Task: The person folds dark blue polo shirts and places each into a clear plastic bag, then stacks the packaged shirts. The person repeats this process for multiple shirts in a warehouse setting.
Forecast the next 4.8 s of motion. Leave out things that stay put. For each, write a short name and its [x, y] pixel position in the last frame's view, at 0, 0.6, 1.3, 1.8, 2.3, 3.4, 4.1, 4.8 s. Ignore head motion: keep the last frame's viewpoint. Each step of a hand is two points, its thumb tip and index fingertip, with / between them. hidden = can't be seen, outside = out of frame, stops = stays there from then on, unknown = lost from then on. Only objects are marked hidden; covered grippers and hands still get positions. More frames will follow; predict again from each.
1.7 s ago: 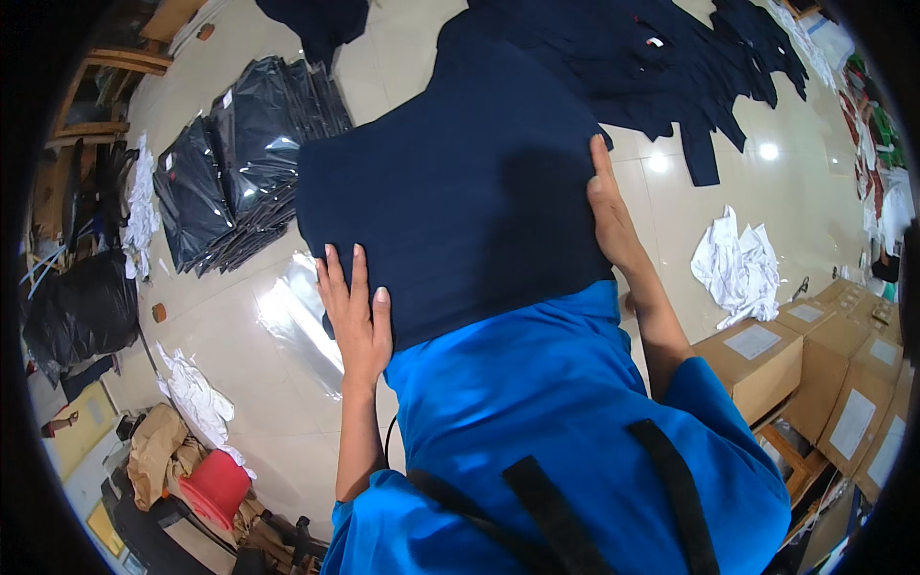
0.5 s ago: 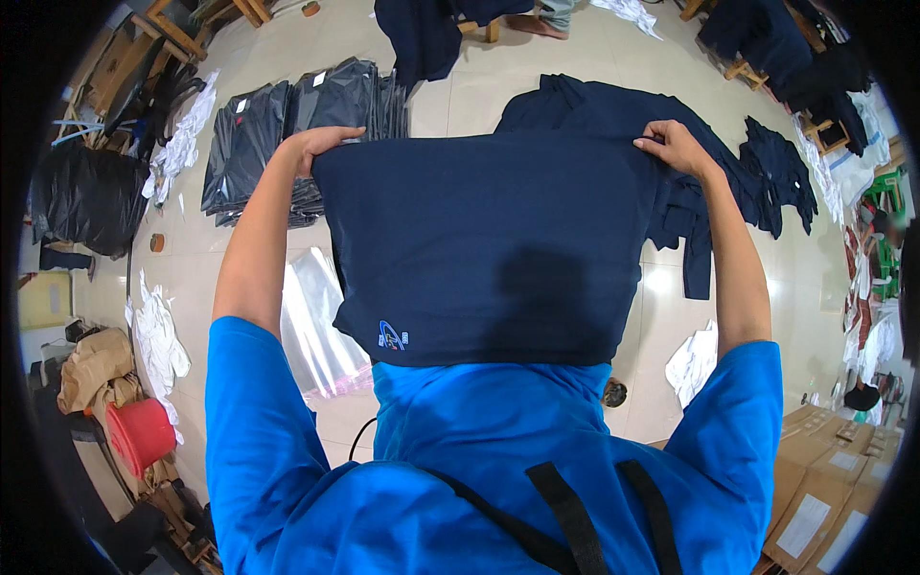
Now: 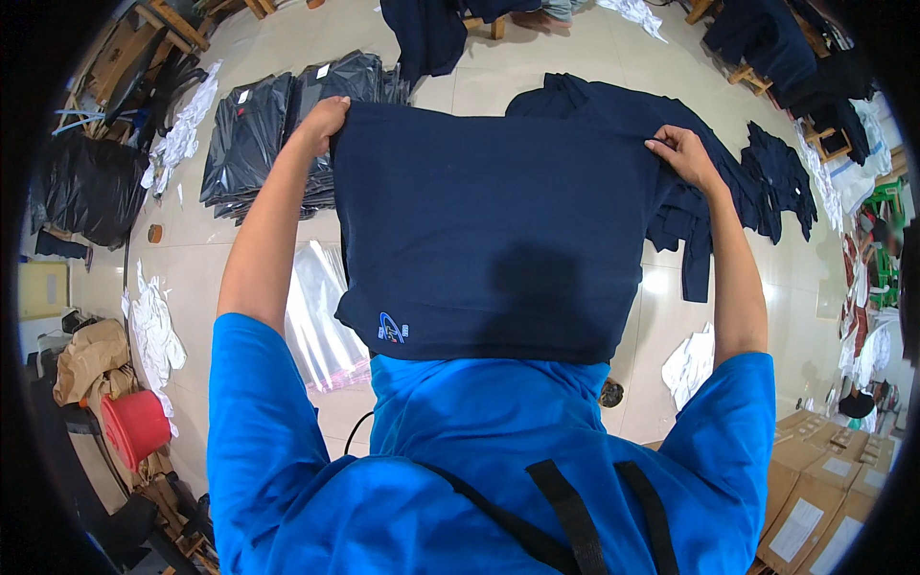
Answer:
dark blue polo shirt: [492, 234] [502, 240] [484, 262] [478, 273] [493, 249] [482, 254] [475, 261] [473, 259]
left hand: [351, 96]/[357, 106] [294, 186]/[293, 159] [378, 169]/[371, 187] [316, 158]/[336, 168] [350, 280]/[354, 278] [348, 291]/[347, 303] [315, 198]/[331, 201] [305, 197]/[305, 200]
right hand: [649, 143]/[659, 148] [684, 231]/[685, 219] [417, 160]/[442, 171] [408, 160]/[405, 146] [423, 259]/[434, 231] [420, 299]/[425, 283] [623, 254]/[610, 239] [604, 250]/[594, 239]

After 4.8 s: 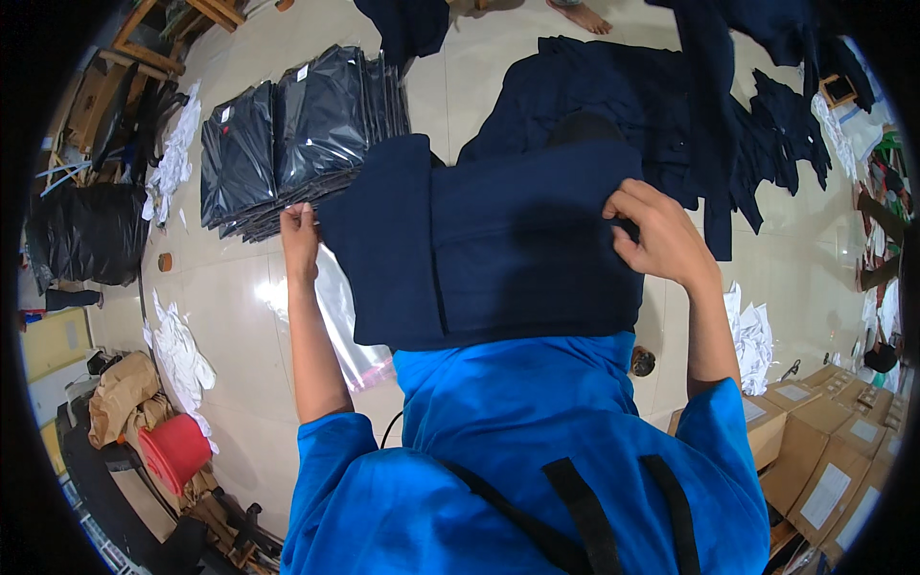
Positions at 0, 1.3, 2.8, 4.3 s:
dark blue polo shirt: [489, 247] [481, 258] [552, 248] [562, 230]
left hand: [305, 207]/[306, 209] [299, 201]/[300, 193] [480, 228]/[524, 190] [621, 151]/[624, 156]
right hand: [625, 226]/[614, 215] [385, 221]/[385, 188] [644, 230]/[641, 218] [643, 278]/[639, 259]

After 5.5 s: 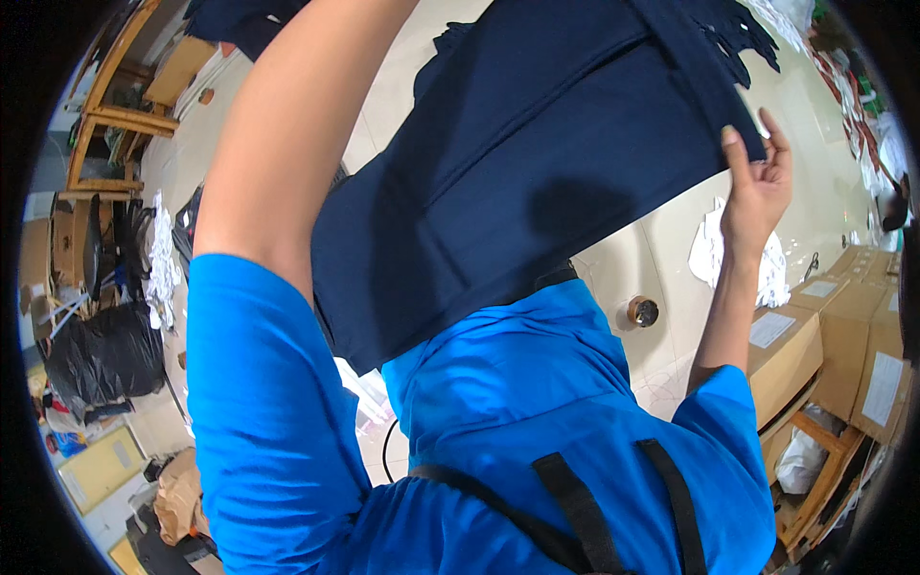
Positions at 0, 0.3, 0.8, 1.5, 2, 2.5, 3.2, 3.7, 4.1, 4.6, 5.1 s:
dark blue polo shirt: [510, 165] [478, 185] [419, 239] [412, 235] [307, 287] [430, 255] [426, 256] [427, 255] [424, 255] [417, 256] [420, 262]
left hand: outside outside [307, 246]/[310, 235] [333, 236]/[319, 210] [196, 344]/[149, 341] [346, 240]/[315, 230] [340, 302]/[358, 308] [346, 298]/[356, 309] [347, 312]/[357, 319] [350, 340]/[364, 348] [376, 343]/[345, 329]
right hand: [727, 131]/[756, 113] [679, 117]/[702, 99] [416, 356]/[406, 348] [429, 318]/[397, 302] [504, 145]/[539, 28] [476, 160]/[488, 126] [489, 173]/[498, 190] [483, 172]/[495, 178] [493, 191]/[504, 179] [526, 245]/[540, 212] [526, 262]/[528, 218]

